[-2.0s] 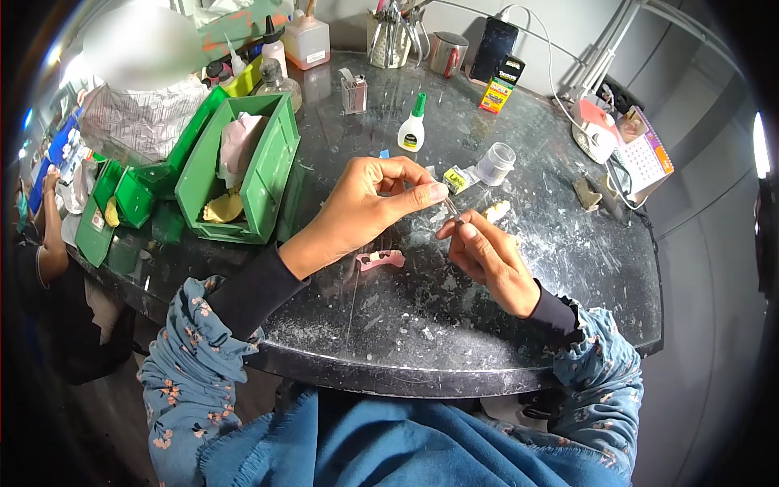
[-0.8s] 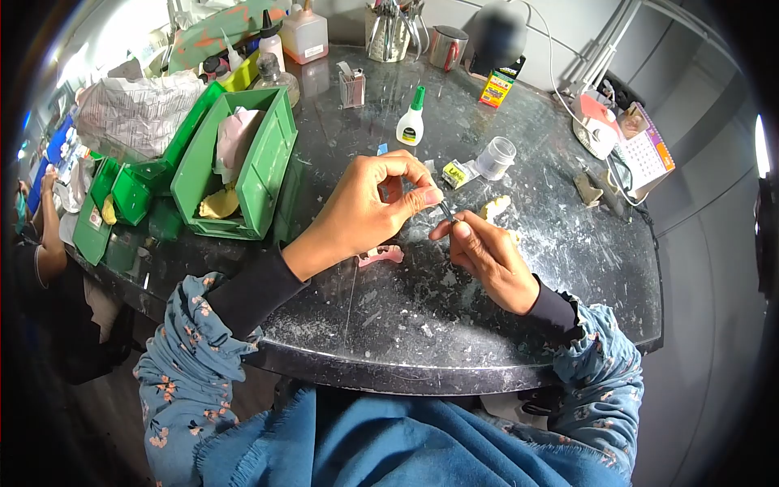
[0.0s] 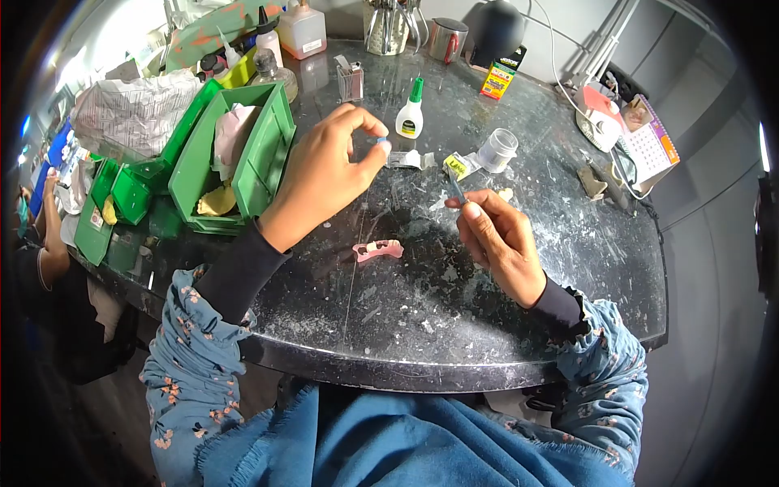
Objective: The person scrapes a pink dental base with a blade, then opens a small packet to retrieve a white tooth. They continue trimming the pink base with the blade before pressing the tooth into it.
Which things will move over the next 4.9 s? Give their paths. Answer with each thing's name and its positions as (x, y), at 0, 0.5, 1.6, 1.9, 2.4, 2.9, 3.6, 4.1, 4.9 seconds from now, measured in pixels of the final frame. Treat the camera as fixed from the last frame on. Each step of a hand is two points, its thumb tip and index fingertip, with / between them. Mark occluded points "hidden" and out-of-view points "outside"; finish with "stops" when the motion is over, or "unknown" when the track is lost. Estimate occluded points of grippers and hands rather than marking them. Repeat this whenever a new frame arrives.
metal scalpel: (460, 196) (476, 201) (452, 220) (454, 222) (453, 216) (496, 198) (493, 211) (537, 209) (567, 171)
small clear packet with yellow label: (460, 166) (460, 166) (460, 166) (460, 166) (460, 166) (460, 166) (460, 166) (460, 166) (478, 164)
silver and blue foil blade wrapper: (404, 158) (404, 158) (404, 158) (404, 158) (404, 158) (404, 158) (396, 153) (434, 171) (381, 153)
left hand: (388, 146)/(376, 134) (377, 159)/(370, 118) (404, 207)/(386, 175) (403, 207)/(386, 174) (405, 200)/(389, 175) (435, 190)/(429, 187) (379, 148)/(363, 144) (418, 161)/(404, 168) (462, 175)/(459, 162)
right hand: (469, 207)/(452, 207) (464, 212)/(467, 191) (446, 239)/(445, 238) (444, 239)/(443, 238) (447, 238)/(445, 235) (457, 223)/(466, 193) (449, 231)/(449, 211) (490, 203)/(488, 192) (527, 160)/(518, 159)

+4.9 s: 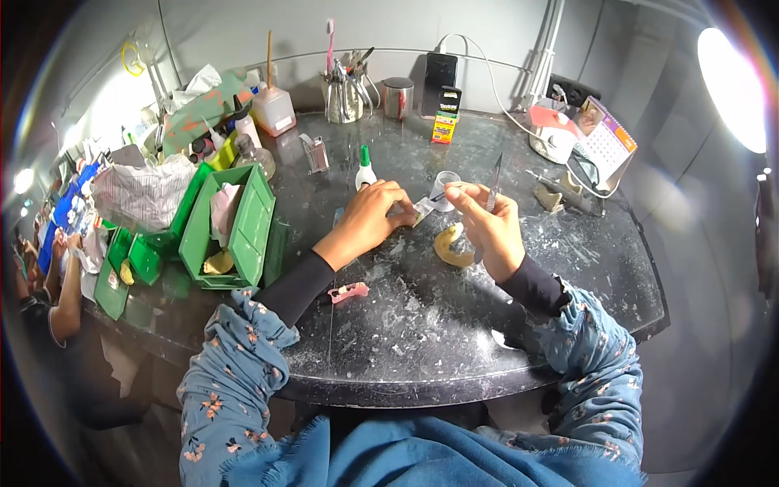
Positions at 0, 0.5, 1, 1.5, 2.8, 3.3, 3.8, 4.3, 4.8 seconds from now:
metal scalpel: (493, 195) (488, 208) (483, 243) (491, 241) (501, 204) (494, 228) (505, 202) (510, 215) (498, 247)
small clear packet with yellow label: (425, 207) (422, 213) (406, 193) (408, 208) (405, 227) (409, 235) (419, 230) (420, 220) (412, 211)
left hand: (414, 220)/(409, 209) (401, 234)/(411, 227) (399, 227)/(400, 219) (395, 227)/(405, 209) (405, 225)/(400, 222) (412, 236)/(403, 225) (392, 247)/(421, 202) (412, 244)/(411, 213) (402, 231)/(403, 206)
right hand: (454, 195)/(448, 196) (444, 211)/(439, 210) (435, 242)/(428, 235) (433, 242)/(428, 237) (456, 199)/(452, 201) (434, 229)/(433, 228) (446, 208)/(444, 208) (449, 214)/(446, 209) (441, 231)/(447, 222)

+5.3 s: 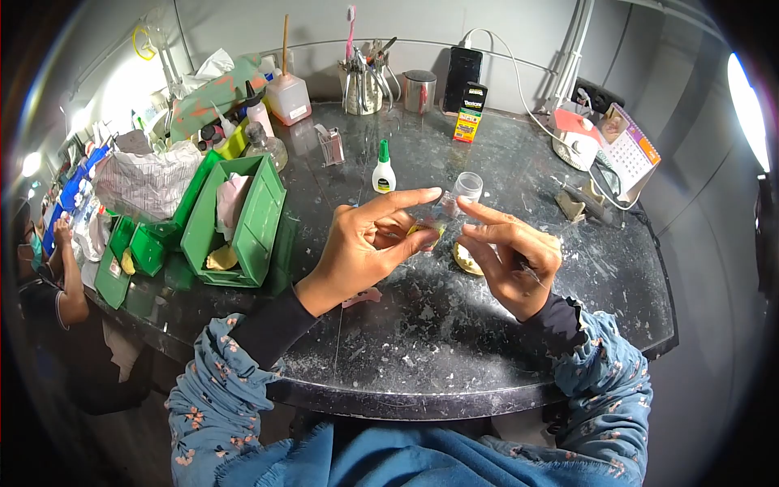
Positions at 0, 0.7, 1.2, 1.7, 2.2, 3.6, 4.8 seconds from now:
metal scalpel: (527, 265) (523, 275) (518, 257) (512, 287) (560, 231) (543, 225) (522, 249)
small clear packet with yellow label: (435, 222) (435, 220) (446, 219) (442, 221) (456, 218) (453, 222) (456, 227)
left hand: (430, 239)/(436, 191) (424, 238)/(431, 197) (428, 240)/(436, 210) (428, 245)/(439, 212) (432, 245)/(439, 226) (438, 254)/(415, 204) (431, 248)/(425, 204)
right hand: (466, 243)/(472, 233) (460, 246)/(468, 237) (465, 239)/(466, 230) (454, 256)/(456, 245) (493, 217)/(490, 208) (469, 233)/(466, 226) (451, 262)/(464, 197)

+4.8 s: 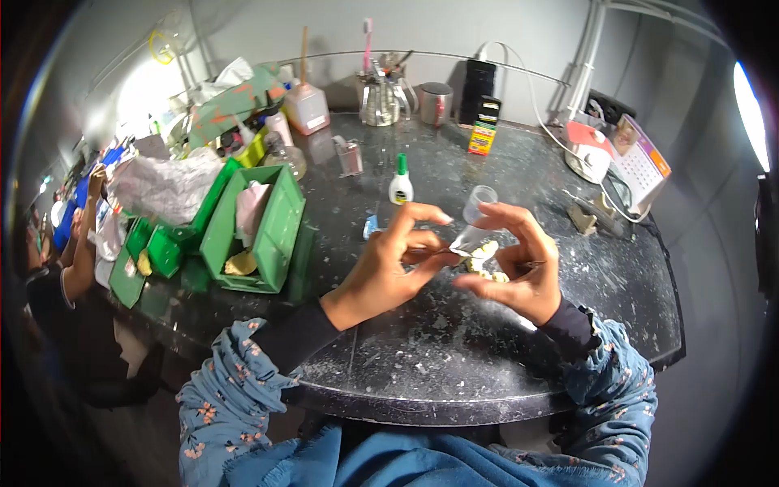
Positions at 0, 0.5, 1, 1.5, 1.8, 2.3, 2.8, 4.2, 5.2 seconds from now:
metal scalpel: (533, 263) (528, 255) (524, 250) (581, 174) (520, 171) (510, 176) (500, 182) (470, 228) (505, 202)
small clear packet with yellow label: (471, 241) (466, 250) (465, 263) (527, 174) (487, 190) (477, 194) (472, 180) (477, 190) (477, 190)
silver and blue foil blade wrapper: (371, 228) (371, 228) (371, 228) (381, 230) (388, 232) (398, 235) (404, 229) (434, 213) (431, 216)
left hand: (447, 260)/(442, 218) (447, 264)/(439, 259) (451, 286)/(429, 277) (410, 206)/(417, 219) (417, 212)/(417, 228) (383, 219)/(382, 215) (392, 241)/(385, 235) (415, 225)/(413, 218) (410, 231)/(409, 217)
right hand: (466, 274)/(479, 213) (468, 260)/(467, 249) (464, 269)/(464, 260) (534, 169)/(537, 159) (494, 177)/(493, 167) (489, 188)/(481, 180) (484, 184)/(488, 175) (453, 229)/(440, 197) (453, 231)/(441, 184)

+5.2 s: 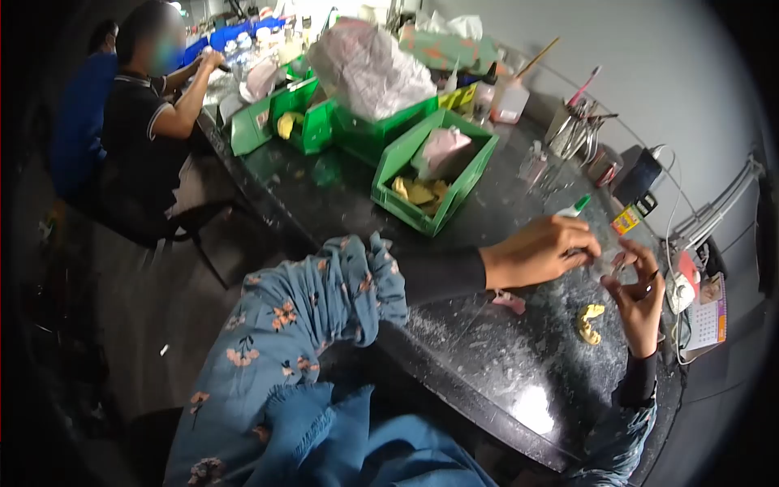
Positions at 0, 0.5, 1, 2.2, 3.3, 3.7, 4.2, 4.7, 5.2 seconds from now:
metal scalpel: (651, 284) (620, 297) (625, 309) (603, 322) (651, 283) (648, 277) (672, 263) (631, 264) (629, 269)
silver and blue foil blade wrapper: (607, 261) (594, 264) (611, 271) (599, 267) (605, 272) (608, 268) (659, 245) (618, 261) (611, 263)
left hand: (585, 261)/(592, 251) (581, 254)/(581, 252) (591, 259)/(598, 250) (593, 263)/(598, 250) (598, 259)/(605, 240) (593, 272)/(598, 260) (588, 275)/(597, 240) (610, 279)/(611, 266) (610, 286)/(611, 251)
right hand: (606, 281)/(621, 243) (603, 290)/(610, 274) (613, 280)/(626, 266) (604, 284)/(605, 271) (613, 278)/(611, 269) (607, 279)/(605, 269) (652, 250)/(659, 248) (629, 267)/(627, 255) (624, 272)/(626, 263)

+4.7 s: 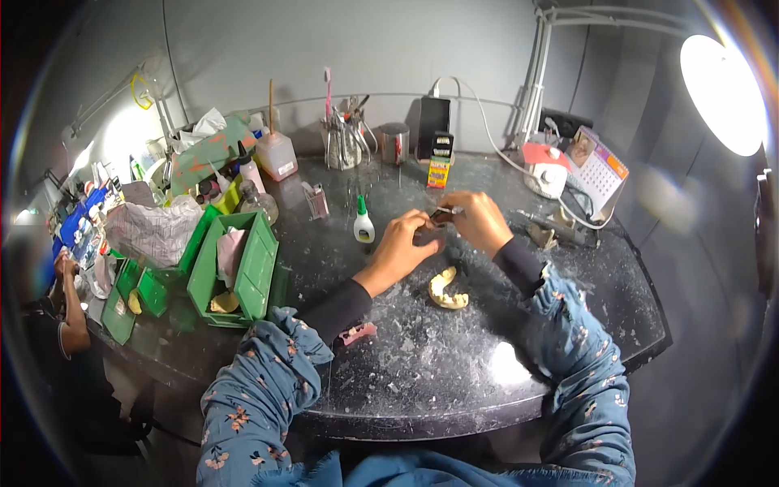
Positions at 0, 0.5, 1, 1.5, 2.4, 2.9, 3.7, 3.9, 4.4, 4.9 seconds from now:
metal scalpel: (453, 211) (450, 218) (454, 238) (472, 284) (454, 353) (433, 343) (461, 321) (444, 353) (437, 358) (444, 346)
pink denture base: (358, 334) (358, 334) (358, 334) (376, 315) (402, 359) (401, 373) (400, 390) (402, 379) (398, 387) (390, 374)
left hand: (438, 241)/(432, 229) (442, 246)/(418, 219) (386, 318)/(361, 308) (373, 313)/(365, 309) (393, 325)/(408, 319) (398, 333)/(411, 334) (403, 352)/(418, 352) (403, 344)/(418, 340) (402, 352)/(404, 352) (397, 336)/(405, 343)
right hand: (452, 215)/(443, 207) (447, 224)/(442, 217) (459, 244)/(455, 218) (477, 274)/(456, 254) (439, 366)/(447, 356) (436, 354)/(438, 347) (443, 348)/(454, 332) (440, 367)/(458, 355) (434, 377)/(443, 359) (438, 371)/(448, 346)

